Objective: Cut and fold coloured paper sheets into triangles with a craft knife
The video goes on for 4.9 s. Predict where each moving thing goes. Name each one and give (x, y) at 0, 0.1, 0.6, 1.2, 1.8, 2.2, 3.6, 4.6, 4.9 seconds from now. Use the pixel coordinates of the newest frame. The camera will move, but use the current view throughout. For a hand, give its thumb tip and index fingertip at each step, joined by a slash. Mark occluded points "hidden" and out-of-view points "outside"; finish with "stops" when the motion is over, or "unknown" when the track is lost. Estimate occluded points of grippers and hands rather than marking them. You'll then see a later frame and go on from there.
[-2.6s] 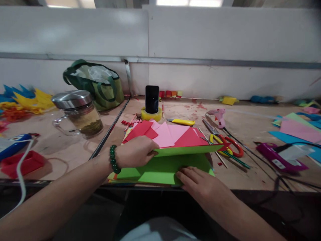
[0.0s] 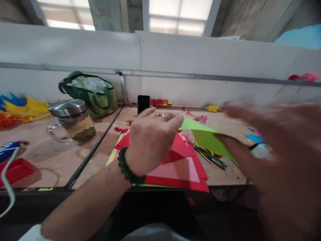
green paper sheet: (207, 139) (242, 131) (182, 175) (170, 165) (170, 166) (171, 167) (166, 173) stops
left hand: (176, 123)/(184, 121) (176, 109)/(192, 101) (148, 195)/(165, 174) (147, 175)/(143, 181) (146, 175)/(143, 174) (147, 172)/(145, 163) (142, 153)/(140, 156) (137, 153)/(131, 162) (137, 154)/(130, 163)

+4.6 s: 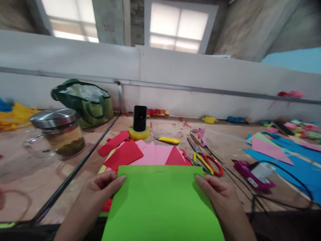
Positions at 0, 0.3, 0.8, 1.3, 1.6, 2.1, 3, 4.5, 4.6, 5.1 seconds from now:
green paper sheet: (161, 204) (161, 203) (161, 203) (160, 198) (160, 199) (158, 197) (156, 192) (156, 177) (156, 176) (154, 179)
left hand: (128, 177)/(120, 186) (128, 178)/(119, 187) (127, 178)/(120, 185) (128, 173)/(122, 185) (128, 172)/(119, 184) (125, 169)/(117, 179) (126, 167)/(117, 179) (141, 162)/(147, 163) (146, 165)/(154, 164) (146, 166)/(157, 165)
right hand: (195, 179)/(195, 187) (195, 179)/(195, 188) (195, 176)/(197, 190) (190, 181)/(193, 186) (190, 177)/(191, 182) (188, 173)/(189, 183) unknown

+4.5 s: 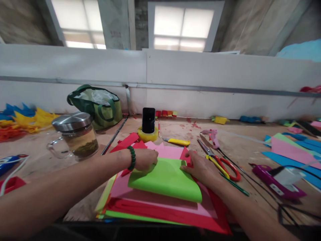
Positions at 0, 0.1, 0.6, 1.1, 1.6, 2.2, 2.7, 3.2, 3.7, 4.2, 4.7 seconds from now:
green paper sheet: (167, 179) (167, 179) (165, 182) (163, 179) (160, 180) (162, 181) (164, 182) (163, 180) (167, 181) (163, 181) (162, 182)
left hand: (151, 164)/(158, 165) (157, 167)/(165, 166) (157, 168)/(167, 167) (159, 176)/(169, 166) (155, 187)/(170, 164) (154, 189)/(170, 164) (154, 188)/(170, 164) (153, 187)/(169, 164) (157, 185)/(170, 165) (157, 188)/(170, 164) (158, 191)/(170, 163)
right hand: (184, 166)/(186, 158) (184, 165)/(186, 158) (172, 171)/(167, 174) (167, 199)/(162, 201) (172, 191)/(158, 192) (178, 196)/(166, 205) (197, 215)/(190, 220) (169, 209)/(158, 204) (132, 210)/(133, 206) (171, 213)/(163, 204) (201, 210)/(183, 202)

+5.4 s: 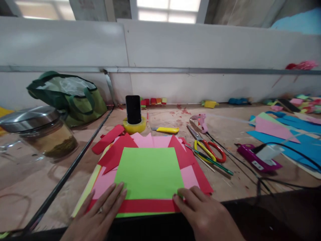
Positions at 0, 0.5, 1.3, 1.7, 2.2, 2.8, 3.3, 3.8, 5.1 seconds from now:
green paper sheet: (149, 173) (150, 173) (152, 174) (151, 175) (152, 175) (160, 170) (160, 174) hidden hidden
green craft knife: (213, 163) (213, 163) (214, 153) (207, 159) (201, 163) (215, 197) (220, 207) (218, 207) (222, 207)
left hand: (121, 239)/(128, 194) (106, 232)/(115, 199) (169, 175)/(164, 149) (169, 176)/(164, 151) (169, 175)/(170, 146) (177, 164)/(175, 136) (172, 187)/(178, 164) unknown
right hand: (189, 206)/(174, 198) (208, 208)/(185, 203) (225, 163)/(225, 167) (222, 171)/(222, 178) (214, 168)/(213, 174) (222, 193)/(227, 206) (226, 210)/(226, 213) (227, 213)/(227, 217) (228, 212)/(227, 213)

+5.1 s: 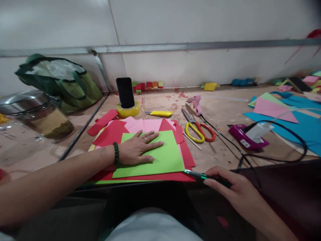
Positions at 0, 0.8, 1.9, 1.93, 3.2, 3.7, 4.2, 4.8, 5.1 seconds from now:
green craft knife: (202, 176) (195, 179) (185, 179) (185, 179) (166, 183) (158, 183) (153, 183) (131, 192) (191, 137)
right hand: (206, 180)/(206, 182) (200, 182)/(200, 183) (191, 182)/(192, 184) (191, 182)/(193, 183) (171, 186)/(173, 186) (164, 187)/(166, 186) (160, 188)/(162, 186) (142, 198)/(145, 197) (199, 152)/(200, 149)

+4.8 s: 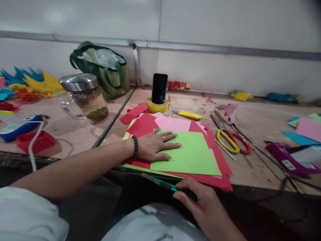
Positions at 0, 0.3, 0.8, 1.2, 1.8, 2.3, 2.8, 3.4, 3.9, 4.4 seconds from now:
green paper sheet: (184, 153) (185, 153) (182, 153) (184, 153) (177, 151) (173, 149) (173, 147) (181, 152) (187, 168) (191, 158)
green craft knife: (168, 186) (237, 146) (257, 162) stops
green paper half sheet: hidden hidden hidden hidden (196, 183) (192, 173) stops
left hand: (172, 160)/(182, 146) (174, 167)/(181, 144) (170, 166)/(180, 163) (185, 176)/(186, 161) (188, 178)/(189, 171) (169, 160)/(164, 166) (168, 155)/(162, 160) (173, 142)/(172, 123) (192, 154)/(188, 153) (189, 143)/(185, 146)
right hand: (179, 195)/(179, 195) (243, 165)/(241, 161) (213, 180)/(207, 165) (221, 176)/(210, 178) (209, 180)/(200, 183) (203, 153)/(198, 145) (181, 146)/(186, 142) (193, 148)/(204, 154) (203, 162)/(212, 170) (255, 135)/(230, 131)

